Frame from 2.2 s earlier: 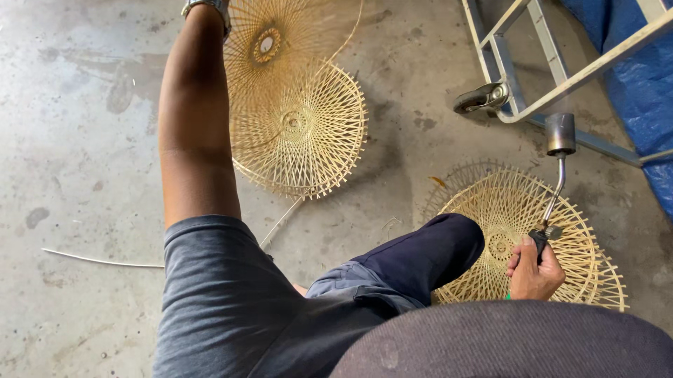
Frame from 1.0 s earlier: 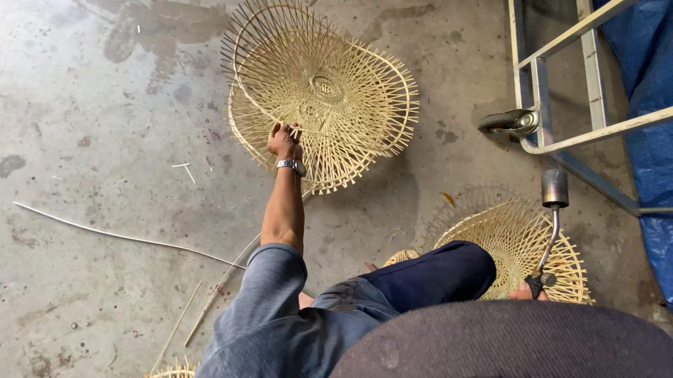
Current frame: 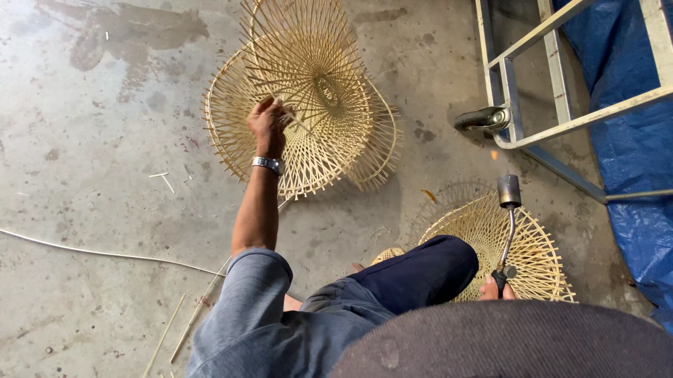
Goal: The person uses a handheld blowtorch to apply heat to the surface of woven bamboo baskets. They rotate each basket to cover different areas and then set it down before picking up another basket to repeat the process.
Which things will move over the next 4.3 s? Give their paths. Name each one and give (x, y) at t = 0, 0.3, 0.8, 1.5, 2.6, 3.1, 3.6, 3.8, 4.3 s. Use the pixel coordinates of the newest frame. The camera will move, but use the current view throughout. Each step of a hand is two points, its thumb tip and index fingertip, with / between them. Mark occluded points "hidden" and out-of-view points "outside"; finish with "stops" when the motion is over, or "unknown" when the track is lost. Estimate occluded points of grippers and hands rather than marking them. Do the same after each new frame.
handheld gas blowtorch: (510, 237) (514, 240) (520, 235) (557, 229) (527, 231) (522, 241) (520, 244) (517, 242) (528, 262)
round woven bamboo basket: (327, 91) (303, 118) (295, 118) (294, 109) (302, 103) (302, 84) (292, 86) (292, 97) (299, 109)
left hand: (272, 100)/(272, 96) (202, 138)/(210, 143) (279, 183)/(267, 186) (262, 165)/(243, 173) (278, 149)/(272, 142) (286, 105)/(278, 93) (261, 133)/(250, 120) (265, 142)/(257, 133) (281, 186)/(255, 182)
right hand: (490, 281)/(487, 287) (491, 280)/(488, 287) (493, 274)/(491, 280) (495, 269)/(494, 276) (497, 281)/(493, 288) (495, 287)/(493, 290) (492, 288)/(490, 291) (493, 288)/(491, 291) (498, 301)/(492, 304)

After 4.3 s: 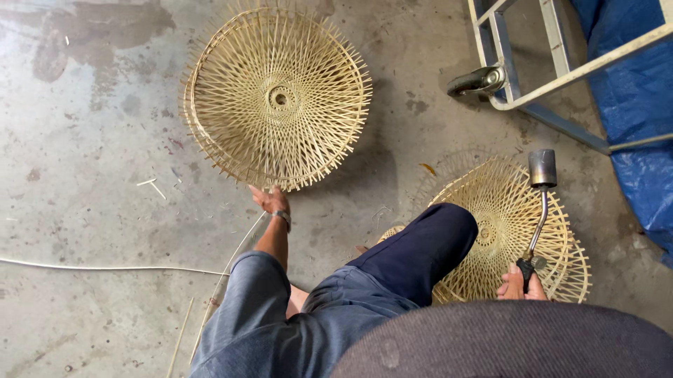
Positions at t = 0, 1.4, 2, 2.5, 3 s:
handheld gas blowtorch: (542, 223) outside outside outside outside
round woven bamboo basket: (280, 99) (489, 162) stops
round woven bamboo basket: (485, 233) (485, 233) (482, 239) (489, 242) (513, 250)
left hand: (275, 183)/(247, 183) (483, 229)/(475, 205) (490, 219)/(466, 189) (505, 226)/(498, 222) (566, 260)/(559, 259)
right hand: (515, 267)/(509, 270) outside outside outside outside

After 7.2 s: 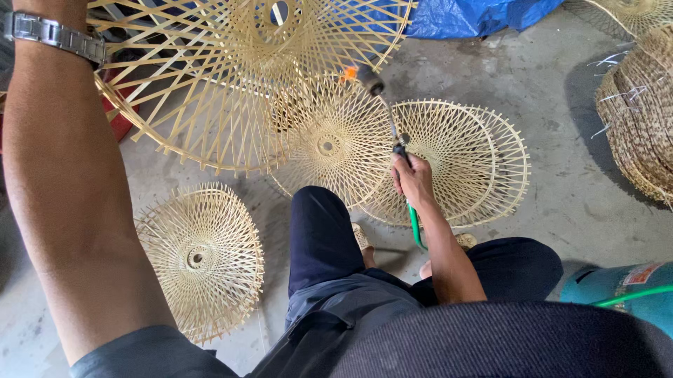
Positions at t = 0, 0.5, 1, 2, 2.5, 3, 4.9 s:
handheld gas blowtorch: (393, 124) (417, 99) (447, 61) (433, 26) (380, 36) (422, 5) (337, 99)
round woven bamboo basket: hidden hidden (281, 46) (279, 66) (284, 69) (297, 68) hidden
right hand: (395, 156)/(393, 165) (420, 136)/(416, 145) (440, 106)/(436, 119) (432, 78)/(430, 87) (400, 93)/(398, 90) (420, 75)/(420, 72) (364, 147)/(362, 138)

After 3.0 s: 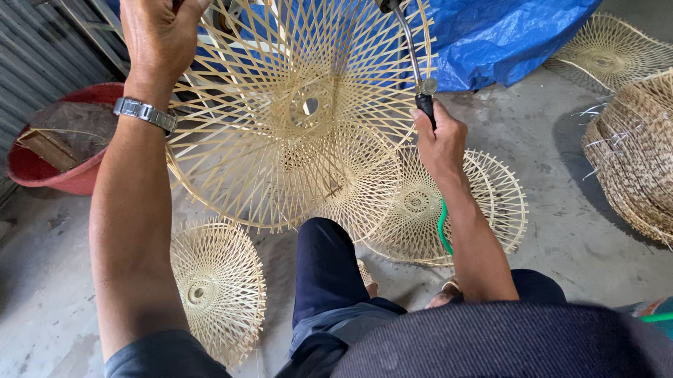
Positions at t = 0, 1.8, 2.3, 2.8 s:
handheld gas blowtorch: (413, 58) (341, 135) (377, 142) (372, 109)
round woven bamboo basket: (307, 107) hidden hidden (318, 63)
right hand: (414, 113)/(414, 111) (365, 177)/(364, 169) (380, 191)/(378, 190) (382, 160)/(378, 164)

